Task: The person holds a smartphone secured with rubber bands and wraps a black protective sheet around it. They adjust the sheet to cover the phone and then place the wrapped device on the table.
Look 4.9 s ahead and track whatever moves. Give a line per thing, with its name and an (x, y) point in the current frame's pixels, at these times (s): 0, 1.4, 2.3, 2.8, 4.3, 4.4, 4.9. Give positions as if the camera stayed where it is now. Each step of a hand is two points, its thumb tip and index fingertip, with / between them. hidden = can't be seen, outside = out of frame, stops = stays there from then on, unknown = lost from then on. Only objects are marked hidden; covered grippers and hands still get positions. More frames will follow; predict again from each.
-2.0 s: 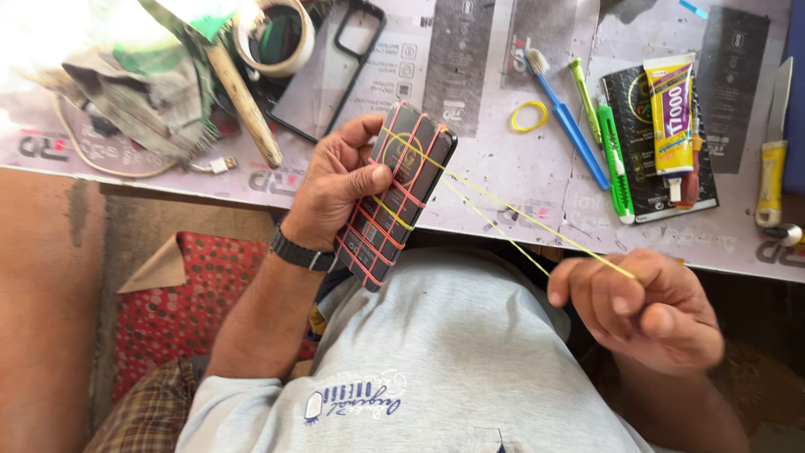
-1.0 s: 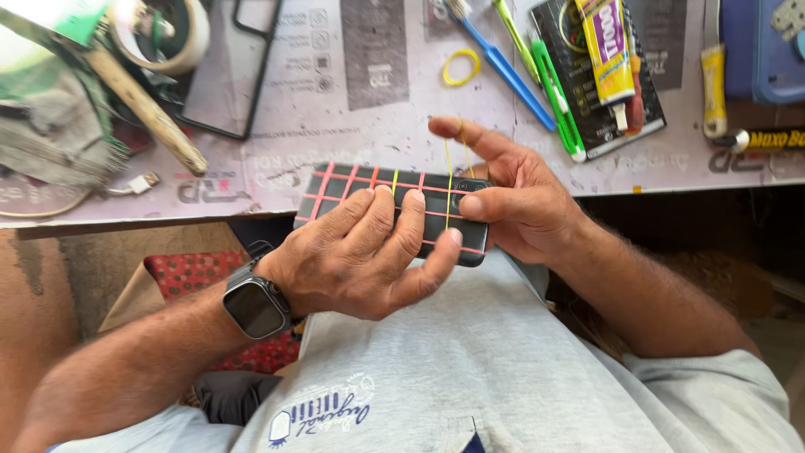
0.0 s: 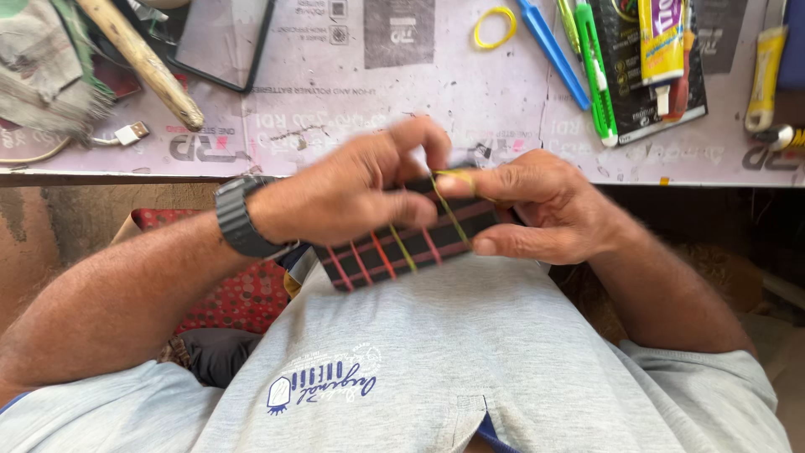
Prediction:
black smartphone bound with rubber bands: (402, 229) (410, 152) (394, 230) (392, 168) (432, 194) (433, 196) (423, 202)
yellow rubber band: (450, 204) (474, 142) (444, 212) (438, 140) (411, 145) (414, 151) (408, 162)
left hand: (433, 219)/(446, 172) (457, 177)/(465, 168) (440, 222)/(458, 191) (422, 141)/(412, 115) (365, 169)/(357, 98) (364, 177)/(364, 107) (358, 179)/(361, 127)
right hand: (484, 250)/(449, 194) (508, 152)/(475, 91) (466, 231)/(429, 180) (463, 186)/(448, 141) (462, 163)/(421, 133) (451, 188)/(422, 135) (440, 198)/(422, 142)

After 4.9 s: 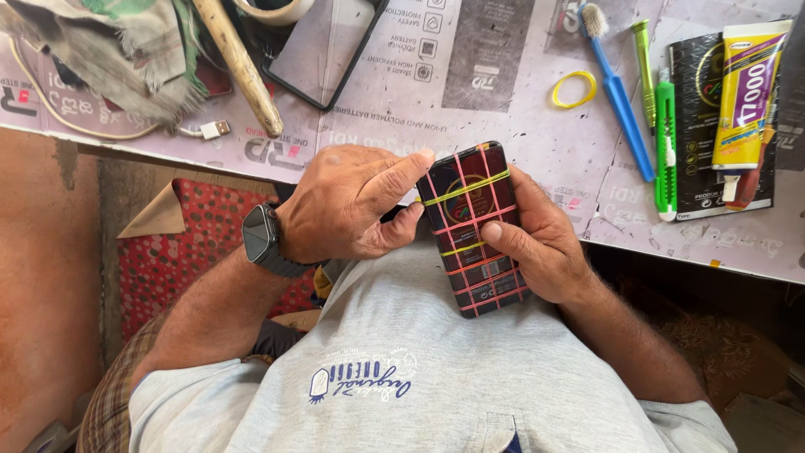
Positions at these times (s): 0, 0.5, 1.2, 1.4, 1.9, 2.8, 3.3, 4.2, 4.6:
black smartphone bound with rubber bands: (474, 230) (470, 231) (445, 232) (455, 235) (439, 236) (482, 221) (486, 199) (450, 88) (414, 127)
yellow rubber band: (465, 189) (462, 189) (437, 223) (436, 218) (426, 226) (460, 174) (476, 143) (444, 20) (393, 58)
left hand: (414, 199)/(429, 153) (412, 200)/(424, 156) (419, 230)/(429, 161) (429, 230)/(430, 178) (413, 237)/(431, 216) (423, 225)/(432, 134) (430, 189)/(411, 122) (407, 40)/(460, 11) (300, 71)/(453, 69)
right hand: (490, 228)/(479, 167) (488, 227)/(475, 168) (455, 286)/(435, 202) (452, 284)/(436, 198) (458, 273)/(429, 213) (535, 190)/(445, 193) (541, 179)/(467, 159) (478, 153)/(472, 88) (454, 238)/(476, 147)

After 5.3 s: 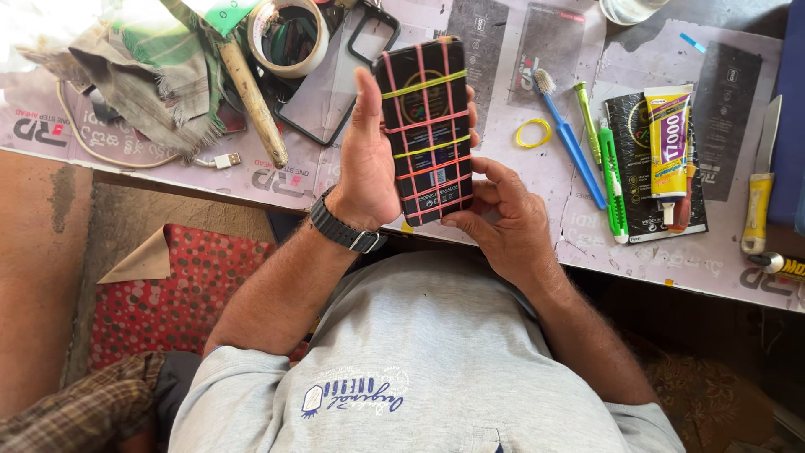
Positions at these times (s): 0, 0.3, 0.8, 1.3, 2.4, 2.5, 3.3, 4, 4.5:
black smartphone bound with rubber bands: (426, 131) (424, 128) (416, 130) (420, 130) (420, 117) (419, 115) (433, 199) (454, 260) (476, 261)
yellow rubber band: (424, 84) (421, 78) (411, 82) (413, 83) (414, 68) (411, 65) (431, 157) (461, 224) (490, 228)
left hand: (352, 80)/(458, 84) (356, 71)/(455, 86) (346, 80)/(447, 83) (344, 90)/(445, 91) (349, 70)/(446, 78) (354, 65)/(443, 74) (371, 156)/(456, 173) (404, 217)/(483, 231) (433, 216)/(507, 235)
right hand: (448, 218)/(468, 163) (445, 215)/(472, 157) (445, 214)/(468, 160) (448, 215)/(472, 161) (443, 213)/(483, 158) (444, 217)/(487, 154) (428, 275)/(472, 224) (437, 317)/(485, 298) (433, 351)/(459, 303)

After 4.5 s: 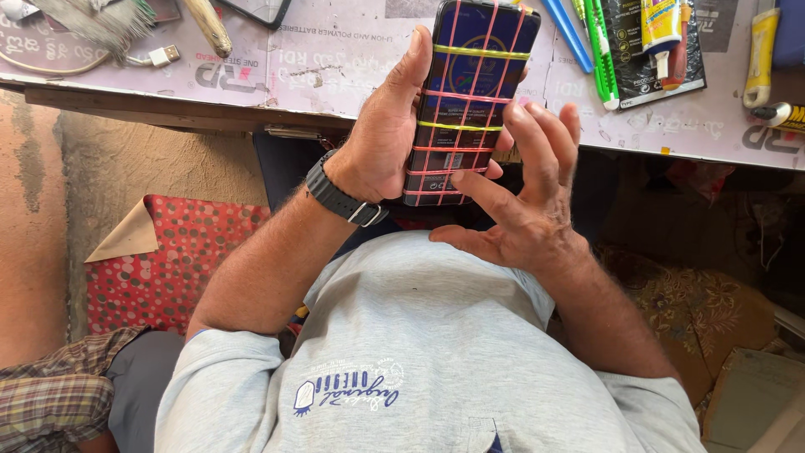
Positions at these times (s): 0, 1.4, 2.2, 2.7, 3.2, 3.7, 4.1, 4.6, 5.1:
black smartphone bound with rubber bands: (468, 103) (467, 108) (435, 115) (420, 116) stops
yellow rubber band: (481, 53) (477, 57) (438, 59) (419, 62) stops
left hand: (407, 38)/(502, 69) (409, 47)/(497, 70) (371, 52)/(478, 69) (350, 61)/(462, 72) (358, 57)/(463, 68) (355, 60)/(460, 69) (351, 59)/(459, 66) (352, 65)/(457, 72) (350, 66)/(453, 67)
right hand: (429, 239)/(454, 175) (439, 238)/(472, 183) (442, 213)/(491, 161) (429, 207)/(475, 153) (433, 205)/(474, 151) (431, 204)/(470, 151) stops

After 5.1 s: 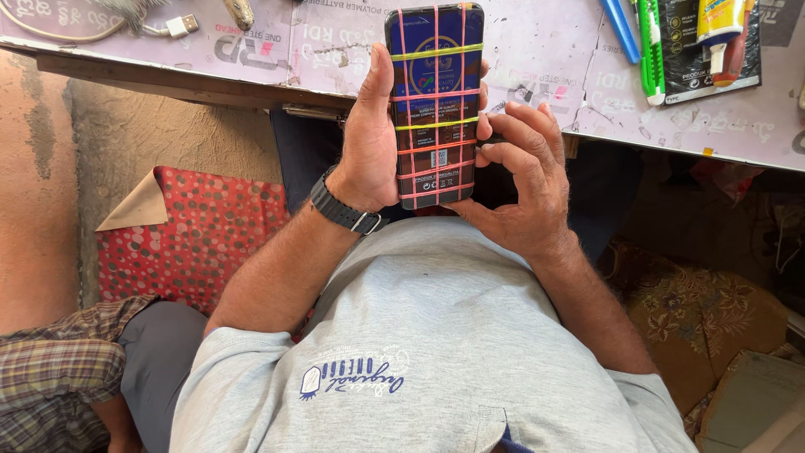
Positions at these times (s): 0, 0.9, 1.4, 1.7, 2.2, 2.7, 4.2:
black smartphone bound with rubber bands: (436, 107) (434, 102) (434, 102) (436, 102) (423, 93) (375, 102) (355, 89)
yellow rubber band: (436, 53) (434, 48) (433, 47) (434, 50) (410, 35) (351, 50) (317, 45)
left hand: (366, 57)/(472, 62) (363, 55)/(470, 73) (360, 59)/(467, 70) (361, 59)/(467, 72) (348, 57)/(448, 40) (276, 68)/(395, 1) (229, 67)/(353, 2)
right hand: (437, 200)/(482, 150) (435, 197)/(481, 148) (437, 196)/(483, 145) (437, 197)/(483, 146) (479, 164)/(459, 144) (403, 201)/(409, 174) (419, 176)/(445, 126)

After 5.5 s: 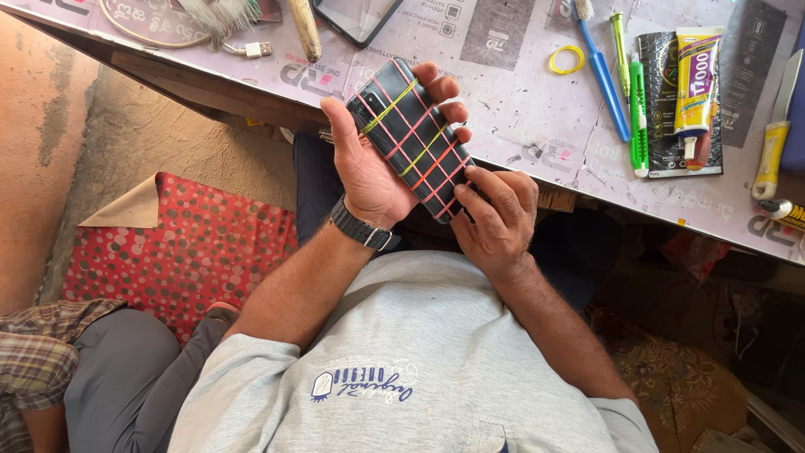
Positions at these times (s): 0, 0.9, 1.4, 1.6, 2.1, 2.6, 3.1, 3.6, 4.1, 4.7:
black smartphone bound with rubber bands: (411, 141) (403, 142) (401, 140) (404, 149) (432, 151) (489, 162) (467, 148) (493, 189) (461, 156) (496, 104)
yellow rubber band: (390, 107) (377, 105) (373, 105) (382, 120) (419, 123) (496, 114) (467, 112) (498, 165) (462, 128) (512, 54)
left hand: (313, 109)/(427, 79) (297, 104)/(417, 77) (293, 104)/(412, 72) (304, 112)/(427, 83) (352, 118)/(464, 104) (469, 119)/(495, 87) (480, 129)/(501, 68) (525, 226)/(536, 140) (478, 151)/(500, 85) (469, 111)/(484, 88)
right hand: (455, 199)/(456, 189) (457, 200)/(473, 202) (467, 199)/(459, 168) (462, 203)/(456, 183) (445, 217)/(463, 163) (532, 220)/(458, 189) (448, 226)/(497, 153) (460, 202)/(470, 174) (447, 228)/(487, 150) (496, 173)/(500, 122)

